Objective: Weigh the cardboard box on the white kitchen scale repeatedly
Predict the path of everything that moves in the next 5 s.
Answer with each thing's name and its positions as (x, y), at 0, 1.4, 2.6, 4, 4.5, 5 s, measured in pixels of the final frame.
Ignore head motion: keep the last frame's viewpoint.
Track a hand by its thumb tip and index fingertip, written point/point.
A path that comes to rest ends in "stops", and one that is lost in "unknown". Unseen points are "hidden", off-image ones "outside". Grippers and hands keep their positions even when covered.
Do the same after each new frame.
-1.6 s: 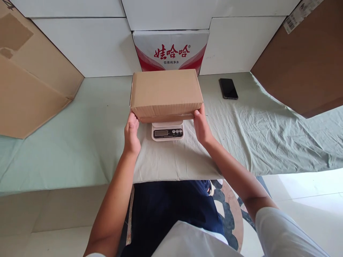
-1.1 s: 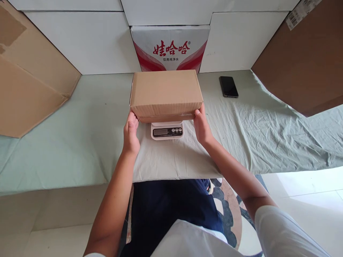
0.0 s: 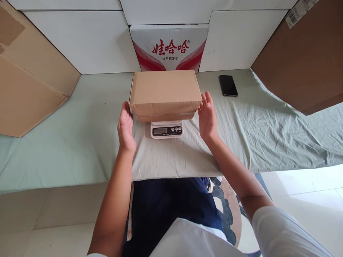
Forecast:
left hand: (119, 117)/(128, 100) (122, 119)/(132, 100) (123, 119)/(132, 100) (127, 120)/(137, 102) (132, 118)/(138, 98) (133, 118)/(141, 98)
right hand: (206, 102)/(205, 88) (202, 103)/(192, 91) (201, 105)/(192, 93) (201, 103)/(190, 95) (201, 103)/(191, 92) (197, 104)/(190, 90)

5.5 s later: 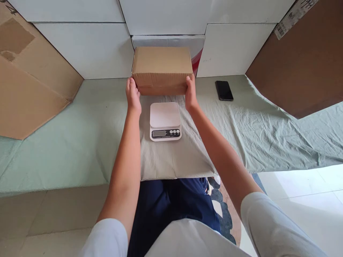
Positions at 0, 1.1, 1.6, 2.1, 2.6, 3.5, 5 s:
small brown cardboard box: (162, 71) (163, 83) (163, 83) (162, 82) (163, 82) (162, 101) (164, 101)
left hand: (128, 77)/(139, 76) (134, 82)/(143, 86) (107, 85)/(122, 80) (130, 83)/(140, 81) (133, 80)/(145, 84) (126, 121)/(139, 110) (115, 118)/(121, 103)
right hand: (190, 74)/(181, 65) (184, 84)/(181, 77) (206, 78)/(202, 75) (186, 84)/(180, 78) (183, 82)/(181, 75) (188, 117)/(190, 95) (206, 107)/(208, 90)

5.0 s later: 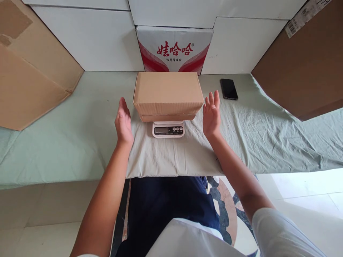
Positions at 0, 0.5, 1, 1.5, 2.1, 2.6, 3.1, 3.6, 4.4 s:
left hand: (118, 112)/(124, 97) (122, 112)/(128, 97) (122, 113)/(128, 97) (123, 113)/(130, 96) (123, 112)/(129, 97) (124, 112)/(131, 97) (124, 112)/(130, 96) (125, 112)/(131, 97) (132, 116)/(141, 101)
right hand: (212, 104)/(214, 87) (213, 103)/(212, 90) (210, 103)/(207, 92) (209, 103)/(204, 92) (207, 103)/(201, 93) (207, 103)/(201, 95) (206, 104)/(200, 95) (206, 104)/(199, 95) (203, 108)/(198, 93)

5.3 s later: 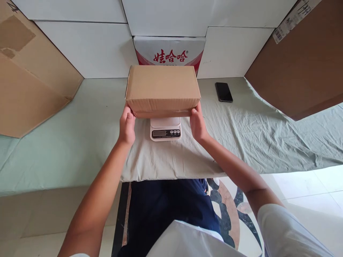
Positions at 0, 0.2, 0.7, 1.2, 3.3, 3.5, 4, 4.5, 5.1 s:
small brown cardboard box: (163, 91) (161, 77) (164, 80) (165, 83) (163, 97) (164, 99) stops
left hand: (128, 114)/(139, 99) (125, 98)/(137, 87) (136, 83)/(148, 83) (137, 86)/(148, 85) unknown
right hand: (191, 108)/(187, 91) (190, 97)/(187, 79) (187, 84)/(184, 76) (185, 88)/(183, 81) (191, 112)/(191, 92) (192, 112)/(191, 93) (191, 113)/(190, 96) (193, 112)/(193, 94) (199, 109)/(196, 95)

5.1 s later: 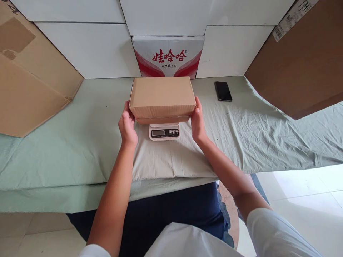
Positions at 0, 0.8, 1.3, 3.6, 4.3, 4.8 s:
small brown cardboard box: (162, 100) (163, 100) (161, 71) (163, 81) (162, 99) (163, 101)
left hand: (121, 113)/(129, 100) (125, 112)/(140, 105) (120, 84)/(138, 83) (139, 83)/(146, 88) (129, 121)/(138, 107) (131, 119)/(139, 107)
right hand: (197, 108)/(195, 95) (192, 109)/(187, 94) (191, 84)/(189, 65) (185, 81)/(180, 76) (190, 112)/(185, 96) (189, 112)/(186, 97)

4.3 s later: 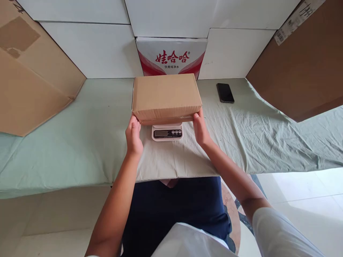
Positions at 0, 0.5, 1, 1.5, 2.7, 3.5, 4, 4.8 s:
left hand: (133, 121)/(142, 107) (135, 119)/(143, 107) (135, 119)/(143, 107) (128, 120)/(130, 105) (126, 119)/(133, 104) (132, 117)/(139, 105) (130, 117)/(137, 104) (131, 117)/(140, 105)
right hand: (195, 113)/(189, 97) (194, 113)/(189, 98) (194, 113)/(189, 99) (208, 110)/(206, 98) (202, 110)/(194, 99) stops

